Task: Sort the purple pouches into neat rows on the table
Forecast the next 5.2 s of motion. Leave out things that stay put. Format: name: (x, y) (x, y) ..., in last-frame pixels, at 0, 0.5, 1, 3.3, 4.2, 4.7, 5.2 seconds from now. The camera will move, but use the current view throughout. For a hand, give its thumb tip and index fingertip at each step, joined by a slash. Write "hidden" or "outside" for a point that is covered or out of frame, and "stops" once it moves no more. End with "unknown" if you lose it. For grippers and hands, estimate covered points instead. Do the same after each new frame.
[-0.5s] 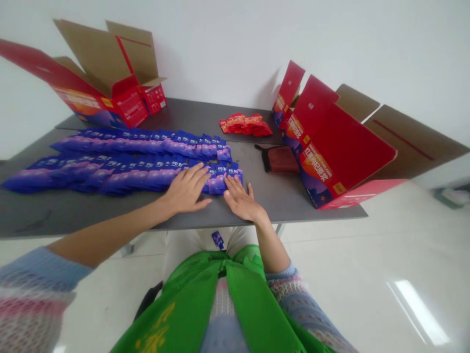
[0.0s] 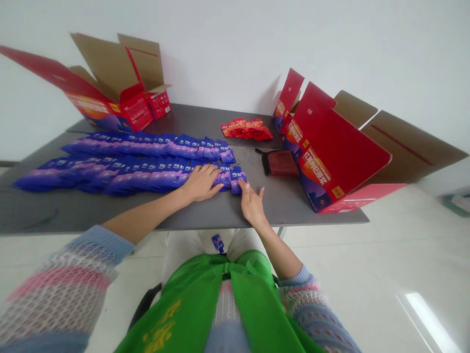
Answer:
bunch of red pouches: (261, 130) (261, 130) (261, 130) (262, 127) hidden hidden (284, 150)
left hand: (221, 184)/(221, 172) (212, 187)/(210, 176) (235, 190)/(239, 181) stops
right hand: (244, 186)/(234, 181) (232, 190)/(224, 183) (267, 162)/(270, 160) (253, 120)/(259, 121) unknown

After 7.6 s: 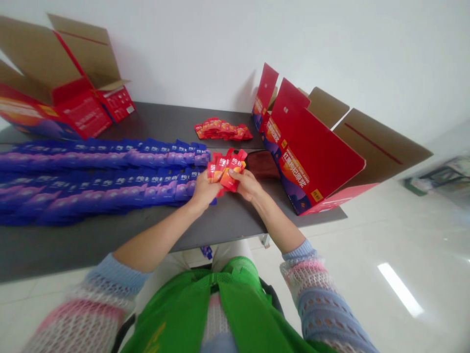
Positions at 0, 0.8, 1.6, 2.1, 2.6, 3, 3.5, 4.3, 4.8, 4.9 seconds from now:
bunch of red pouches: (226, 171) (225, 168) (231, 183) (235, 185) (243, 195) (245, 199) (254, 194) (244, 200) stops
left hand: (230, 182)/(223, 173) (204, 161)/(208, 168) (230, 199)/(232, 185) (240, 206)/(230, 176) unknown
right hand: (224, 170)/(229, 169) (234, 161)/(237, 161) (217, 192)/(235, 174) (225, 193)/(239, 172) (240, 190)/(245, 172) (231, 206)/(243, 187) (242, 193)/(251, 188) (235, 202)/(246, 194) stops

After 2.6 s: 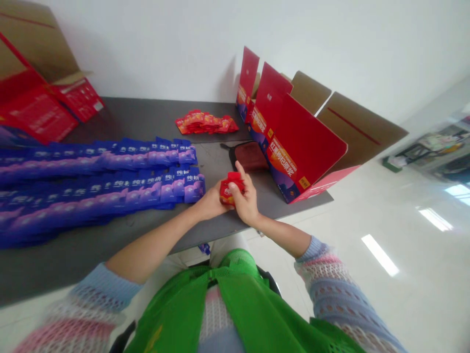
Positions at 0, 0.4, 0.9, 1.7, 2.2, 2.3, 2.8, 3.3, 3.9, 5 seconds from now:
bunch of red pouches: (231, 189) (234, 193) (243, 187) (234, 193) (233, 195) (235, 194) (236, 192) (245, 192) (239, 189) (243, 177)
small bunch of red pouches: hidden (185, 124) (185, 124) (185, 124) (187, 120) (188, 120) (190, 115) (222, 169) hidden hidden
right hand: (228, 185)/(232, 166) (221, 201)/(232, 181) (231, 187)/(240, 181) (225, 196)/(236, 188) (225, 199)/(236, 188) (226, 198)/(238, 188) (228, 194)/(239, 185) (243, 187)/(239, 183) (230, 189)/(243, 168) (227, 195)/(243, 162)

